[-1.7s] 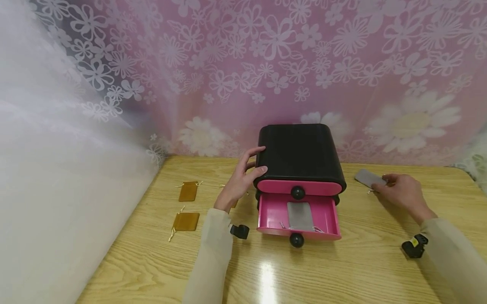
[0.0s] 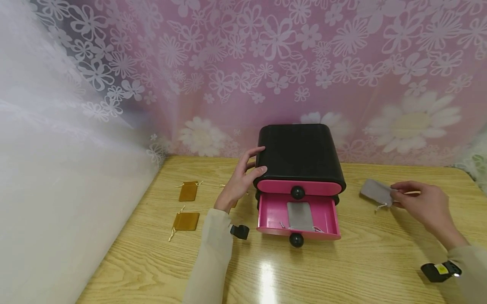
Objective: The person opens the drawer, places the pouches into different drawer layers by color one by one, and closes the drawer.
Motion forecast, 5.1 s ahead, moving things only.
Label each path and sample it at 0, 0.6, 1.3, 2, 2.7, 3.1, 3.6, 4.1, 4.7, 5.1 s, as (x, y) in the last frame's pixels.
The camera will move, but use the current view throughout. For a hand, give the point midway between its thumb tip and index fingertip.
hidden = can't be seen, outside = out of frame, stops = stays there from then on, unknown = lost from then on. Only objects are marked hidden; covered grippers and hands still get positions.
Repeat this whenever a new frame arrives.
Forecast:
gray drawstring pouch: (377, 193) (379, 197) (368, 209) (343, 214) (317, 212) (312, 212) (304, 213) stops
right hand: (394, 190) (397, 194) (390, 205) (364, 211) (335, 210) (329, 210) (322, 210) (324, 207) (325, 218) (315, 241)

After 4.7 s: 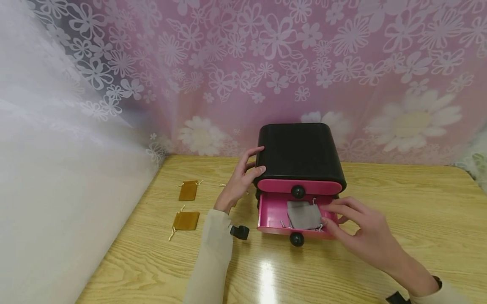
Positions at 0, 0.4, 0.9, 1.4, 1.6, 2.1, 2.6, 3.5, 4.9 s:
pink drawer with black knob: (298, 218) (298, 218) (298, 218) (298, 218) (298, 217) (298, 216) (298, 217) (298, 210) (298, 205)
right hand: (326, 218) (316, 241) (307, 256) (308, 250) (304, 245) (302, 242) (302, 243) (303, 229) (303, 211)

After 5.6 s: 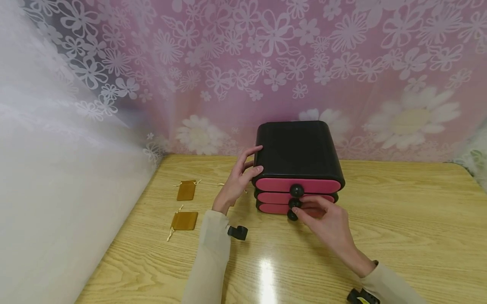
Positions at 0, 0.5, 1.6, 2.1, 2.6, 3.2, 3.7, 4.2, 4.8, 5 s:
left hand: (267, 156) (266, 157) (266, 168) (261, 173) (269, 203) (291, 215) (298, 216) (299, 216) (297, 221) (297, 220)
right hand: (301, 205) (314, 205) (341, 176) (342, 170) (339, 159) stops

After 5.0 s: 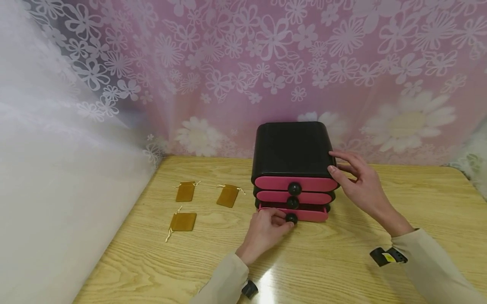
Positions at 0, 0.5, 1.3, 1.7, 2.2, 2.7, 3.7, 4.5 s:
pink drawer with black knob: (293, 213) (293, 213) (293, 217) (293, 218) (293, 219) (294, 220) (294, 226) (294, 225)
left hand: (295, 222) (295, 223) (293, 230) (293, 231) (297, 229) (300, 235) (297, 248) (302, 248)

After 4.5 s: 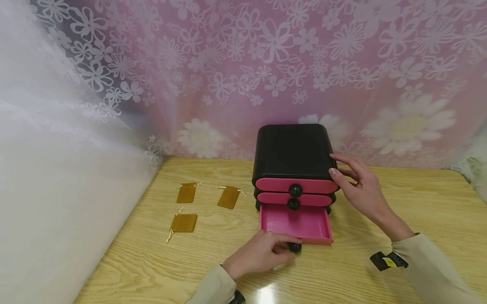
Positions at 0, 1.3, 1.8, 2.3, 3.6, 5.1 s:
left hand: (302, 250) (298, 252) (267, 217) (233, 191) (232, 195) (230, 194)

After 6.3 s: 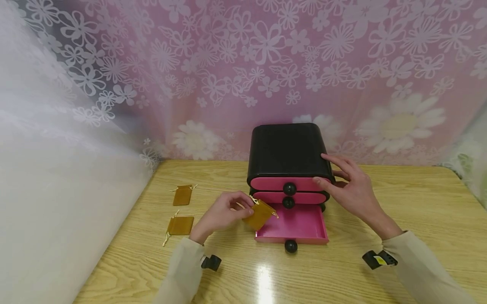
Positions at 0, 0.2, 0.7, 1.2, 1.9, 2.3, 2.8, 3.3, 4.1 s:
golden drawstring pouch: (259, 215) (265, 218) (275, 221) stops
left hand: (258, 210) (265, 212) (275, 218) (276, 216) (271, 214) (262, 211) (246, 209) (230, 194) (200, 186)

